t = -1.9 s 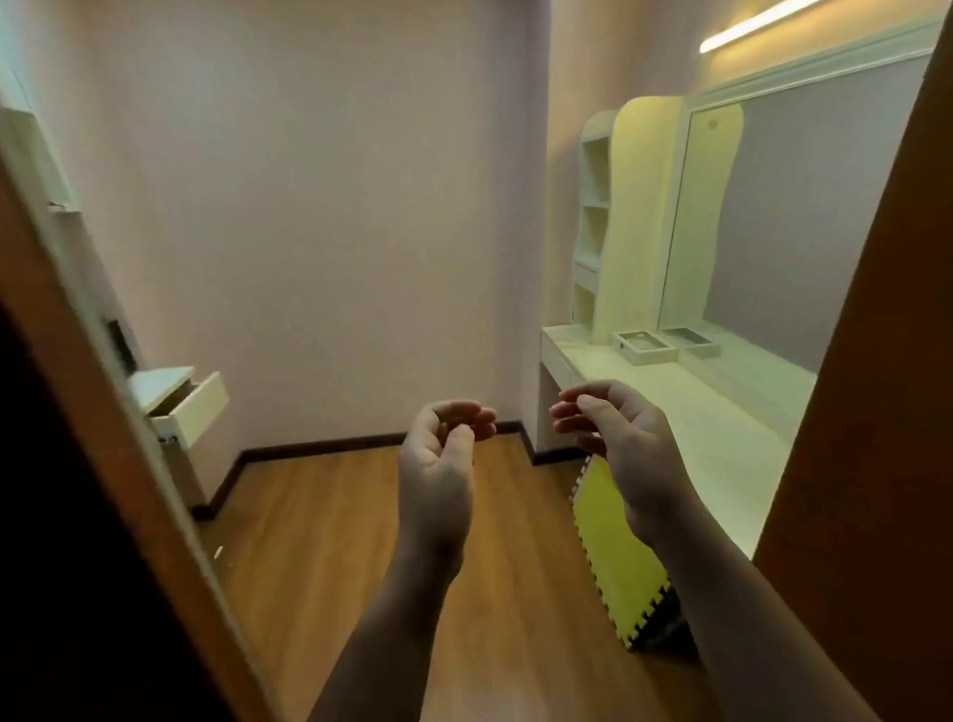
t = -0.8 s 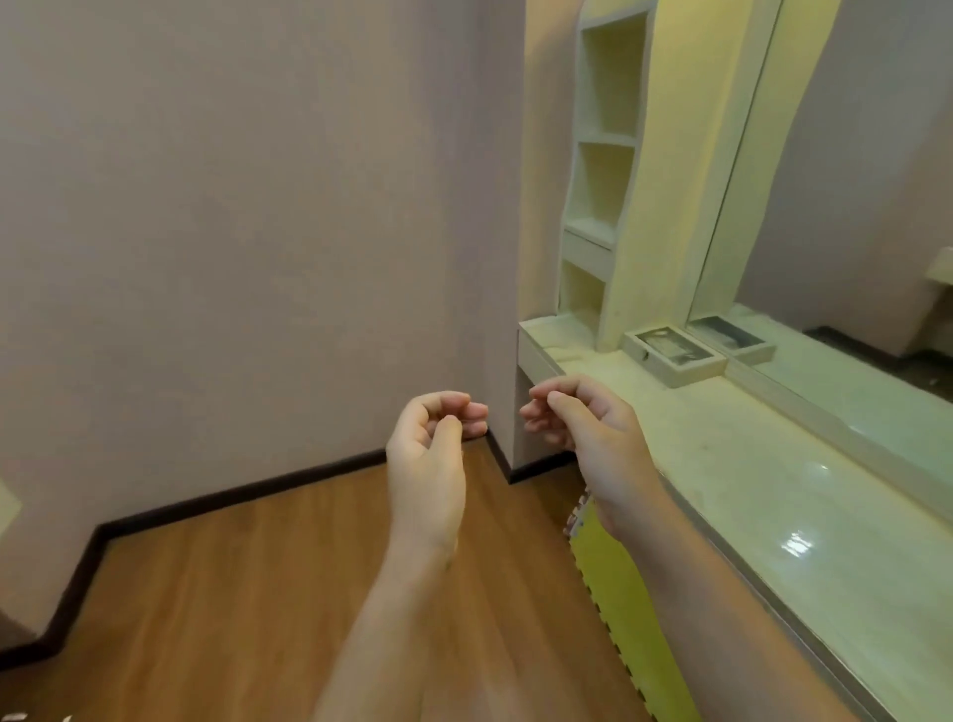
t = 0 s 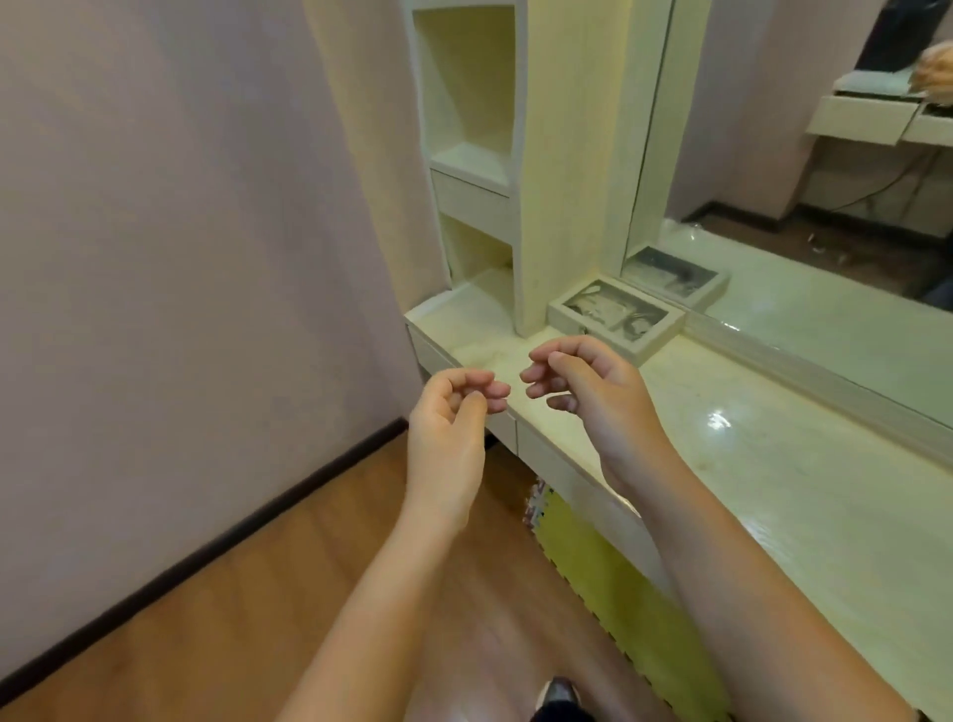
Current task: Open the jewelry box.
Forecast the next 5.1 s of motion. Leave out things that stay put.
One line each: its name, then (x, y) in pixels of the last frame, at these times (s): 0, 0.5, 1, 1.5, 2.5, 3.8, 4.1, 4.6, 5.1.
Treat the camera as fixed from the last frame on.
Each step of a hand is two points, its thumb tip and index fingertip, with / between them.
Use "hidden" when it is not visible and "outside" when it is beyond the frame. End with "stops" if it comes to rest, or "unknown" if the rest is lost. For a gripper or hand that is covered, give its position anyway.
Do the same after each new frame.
beige jewelry box with glass lid: (614, 317) (614, 317) (614, 317) (613, 322) (614, 330) (622, 360) stops
left hand: (470, 391)/(496, 378) (506, 316)/(520, 300) (549, 304)/(559, 300) (568, 301)/(567, 298) (576, 309)/(570, 304) (566, 342)/(569, 327) stops
right hand: (546, 354)/(527, 358) (578, 305)/(564, 300) (604, 322)/(599, 320) (634, 344)/(647, 357) (633, 341)/(649, 351) (591, 362)/(582, 365) stops

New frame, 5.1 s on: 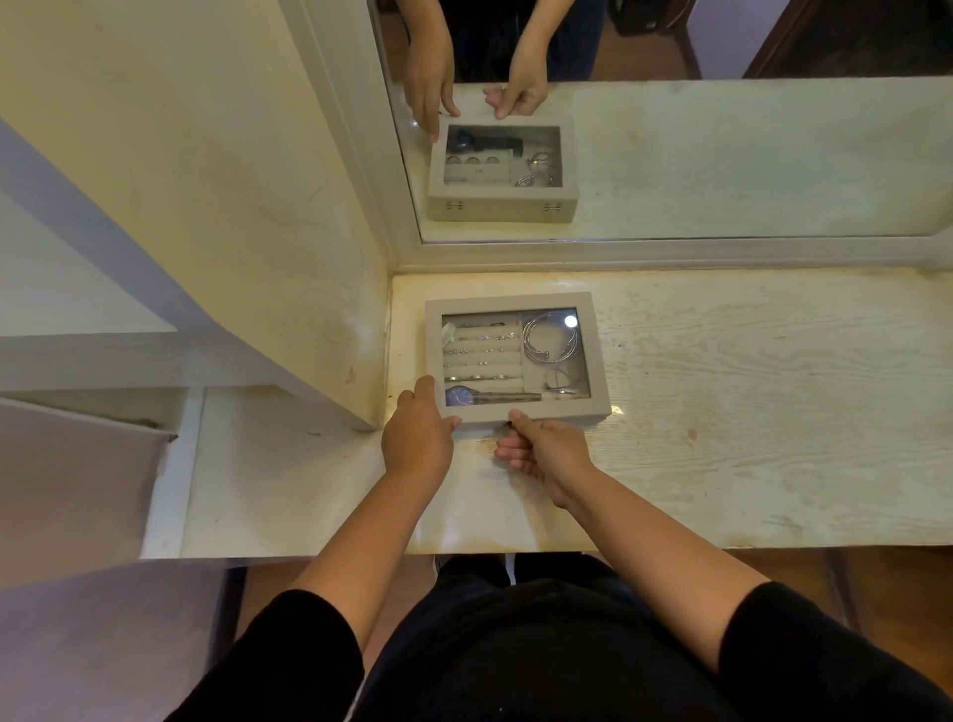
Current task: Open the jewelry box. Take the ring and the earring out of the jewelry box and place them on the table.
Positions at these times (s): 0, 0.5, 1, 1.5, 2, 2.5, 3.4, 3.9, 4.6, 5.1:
beige jewelry box with glass lid: (514, 362) (514, 362) (517, 359) (520, 358) (517, 330) (516, 332) (514, 357) (523, 406) (521, 408) (515, 409)
left hand: (452, 411)/(428, 376) (448, 417)/(432, 406) (453, 401)/(445, 410) (441, 328)/(435, 319) (429, 243)/(430, 229) (425, 256)/(413, 220) (421, 405)/(425, 377) (428, 468)/(430, 431) (436, 450)/(430, 415) (438, 447)/(433, 414)
right hand: (510, 410)/(507, 432) (571, 407)/(582, 414) (584, 405)/(587, 409) (604, 327)/(606, 314) (594, 265)/(608, 222) (592, 254)/(602, 210) (600, 391)/(587, 368) (609, 442)/(599, 421) (528, 387)/(521, 373) (525, 381)/(511, 366)

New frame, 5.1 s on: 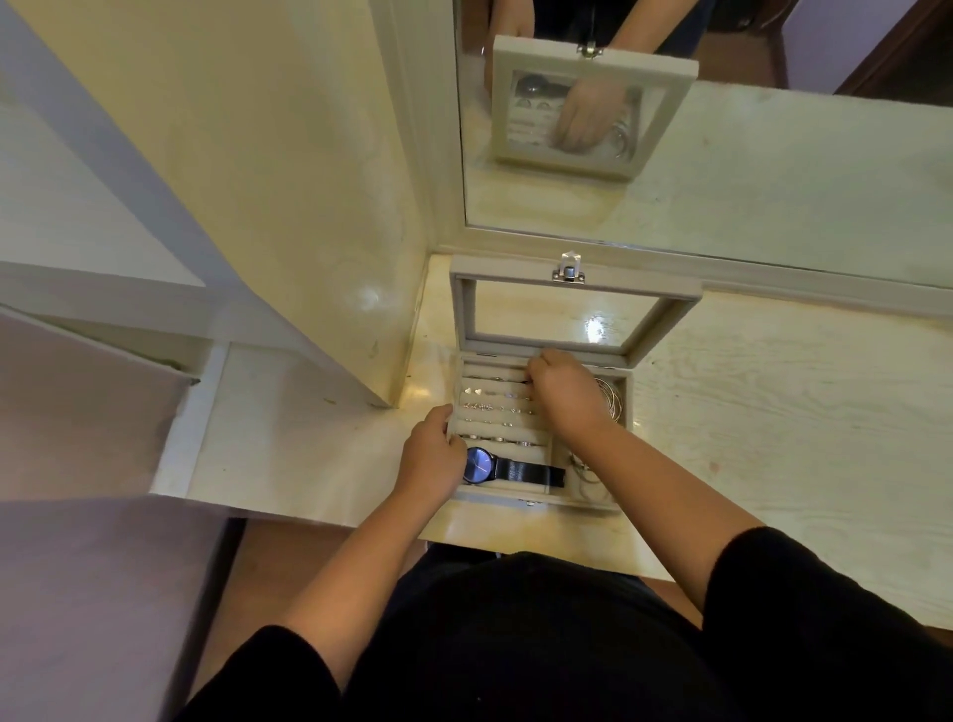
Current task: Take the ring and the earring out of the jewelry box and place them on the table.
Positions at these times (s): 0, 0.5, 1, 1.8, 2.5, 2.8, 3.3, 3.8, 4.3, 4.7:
black ring: hidden hidden hidden (576, 393) (678, 412) stops
left hand: (450, 435)/(449, 401) (457, 432)/(450, 398) (466, 434)/(455, 403) (527, 435)/(522, 396) (679, 428)/(670, 399) (681, 425)/(680, 399) (673, 438)/(675, 400) (547, 407)/(570, 389) (458, 408)/(471, 390) (456, 406)/(471, 390)
right hand: (548, 383)/(536, 365) (556, 378)/(537, 360) (556, 375)/(540, 364) (590, 396)/(588, 399) (700, 419)/(713, 434) (693, 415)/(720, 430) (692, 410)/(684, 424) (582, 386)/(578, 385) (507, 368)/(507, 368) (513, 368)/(502, 355)

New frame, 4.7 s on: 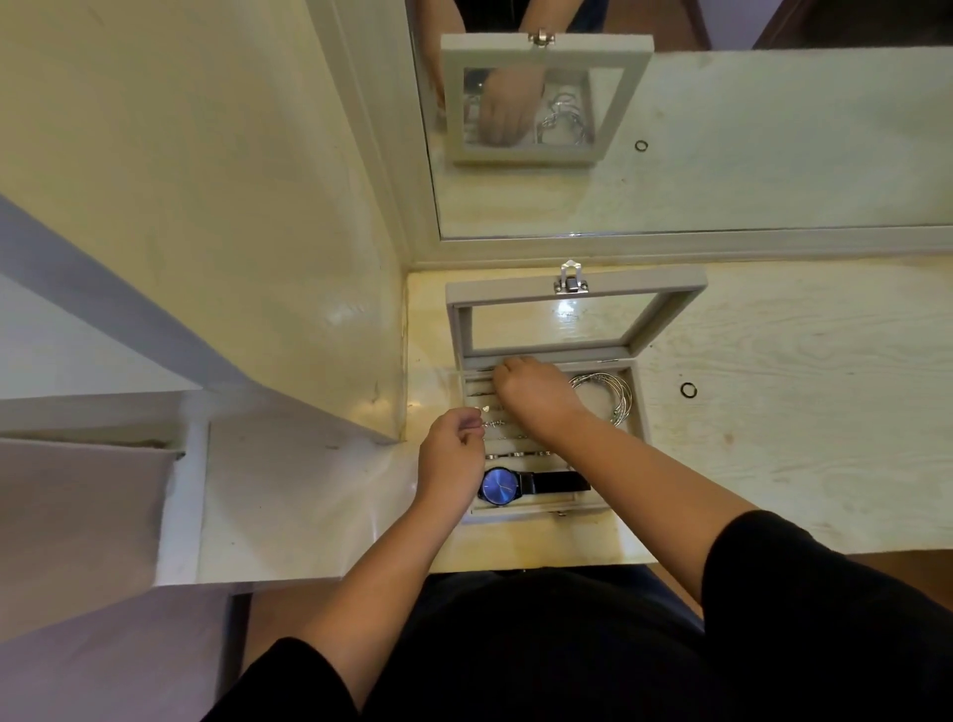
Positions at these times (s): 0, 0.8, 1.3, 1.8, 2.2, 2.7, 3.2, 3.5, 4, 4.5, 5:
silver ring with charm: hidden (509, 374) (578, 392) (680, 411) (709, 422) (697, 422) stops
left hand: (467, 430)/(478, 409) (488, 414)/(490, 392) (570, 392)/(588, 399) (671, 411)/(688, 420) (683, 432)/(694, 420) (676, 436)/(683, 420) (672, 424)/(688, 419) (675, 419)/(692, 410) (539, 418)/(562, 405) (463, 421)/(478, 409) (460, 419)/(480, 415)
right hand: (517, 379)/(502, 366) (515, 375)/(516, 374) (578, 397)/(582, 399) (678, 412)/(682, 417) (714, 430)/(721, 433) (701, 418)/(707, 423) (703, 410)/(699, 417) (703, 399)/(711, 405) (576, 398)/(570, 396) (491, 382)/(489, 379) (480, 387)/(476, 376)

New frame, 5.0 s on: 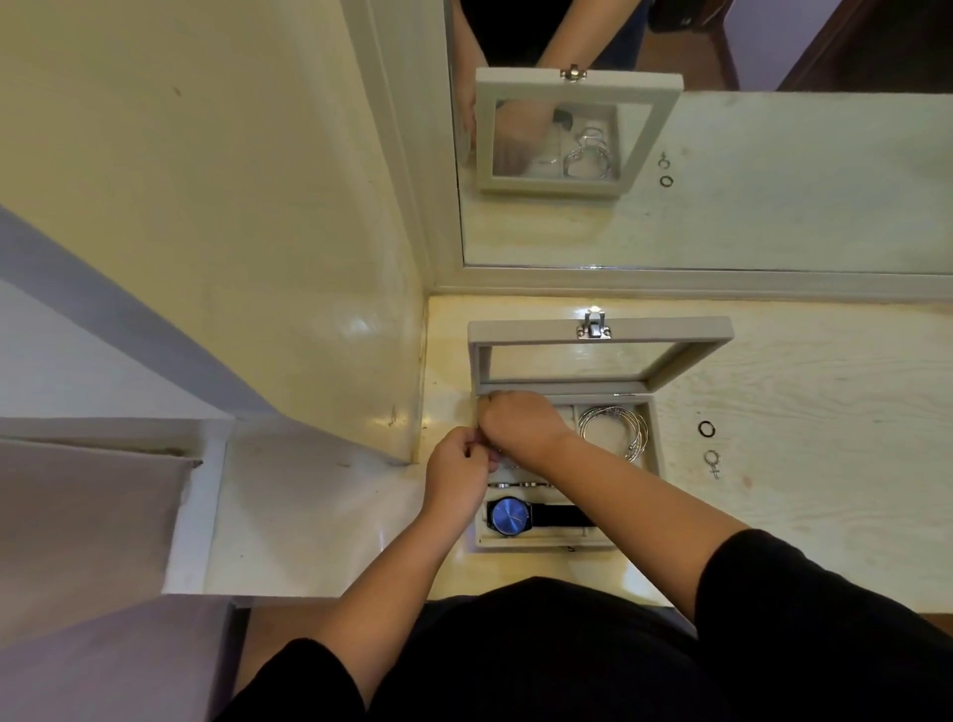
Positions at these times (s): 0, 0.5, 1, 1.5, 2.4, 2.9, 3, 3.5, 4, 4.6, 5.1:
small silver ring: hidden hidden (593, 433) (720, 460) (729, 444) (713, 488) stops
left hand: (473, 445)/(494, 442) (479, 452)/(499, 443) (584, 441)/(592, 424) (706, 477)/(713, 454) (731, 452)/(724, 432) (694, 489)/(703, 474) (694, 490)/(705, 477) (700, 496)/(708, 486) (659, 461)/(673, 453) (498, 483)/(516, 472) (484, 498)/(499, 485)
right hand: (495, 413)/(491, 401) (508, 408)/(507, 400) (605, 439)/(607, 441) (735, 475)/(746, 488) (747, 453)/(738, 464) (733, 492)/(727, 504) (737, 494)/(727, 506) (747, 498)/(734, 514) (669, 456)/(679, 459) (554, 490)/(548, 485) (522, 513)/(528, 487)

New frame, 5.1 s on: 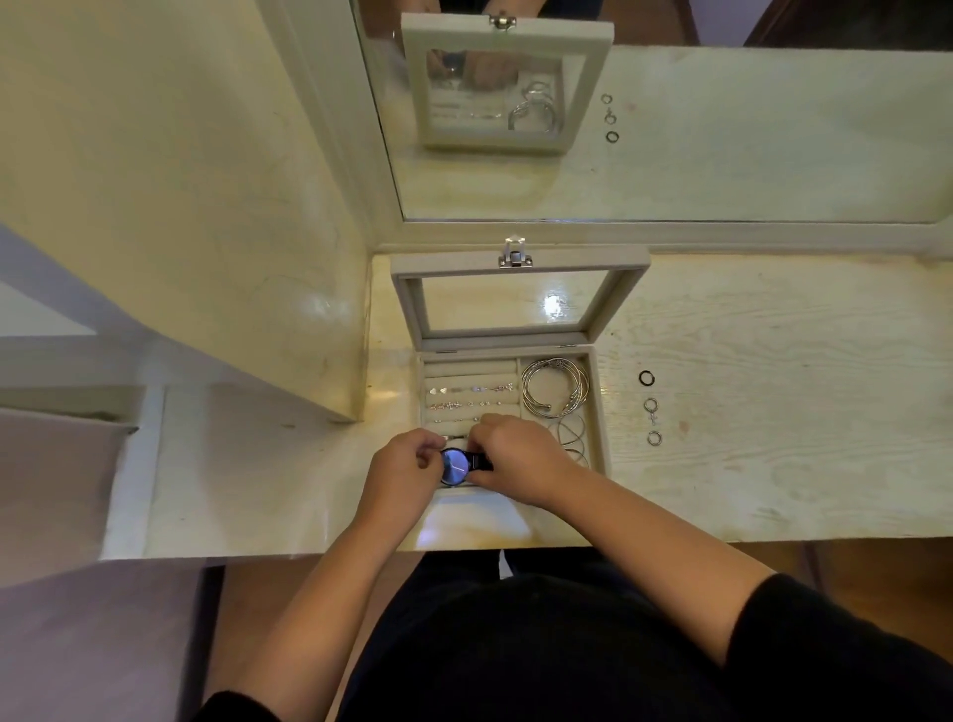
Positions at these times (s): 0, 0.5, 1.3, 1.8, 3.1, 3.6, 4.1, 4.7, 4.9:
large silver ring: hidden (440, 437) (443, 423) (561, 410) (672, 377) stops
left hand: (428, 452)/(444, 439) (423, 443)/(428, 429) (430, 435)/(438, 419) (554, 412)/(567, 404) (680, 381)/(679, 366) (672, 381)/(681, 368) (565, 414)/(589, 408) (431, 451)/(448, 432) (431, 455)/(447, 434)
right hand: (465, 463)/(473, 440) (450, 432)/(453, 418) (452, 412)/(453, 410) (564, 402)/(562, 405) (684, 369)/(684, 370) (690, 366)/(688, 365) (586, 384)/(579, 377) (480, 430)/(478, 421) (472, 431)/(474, 421)

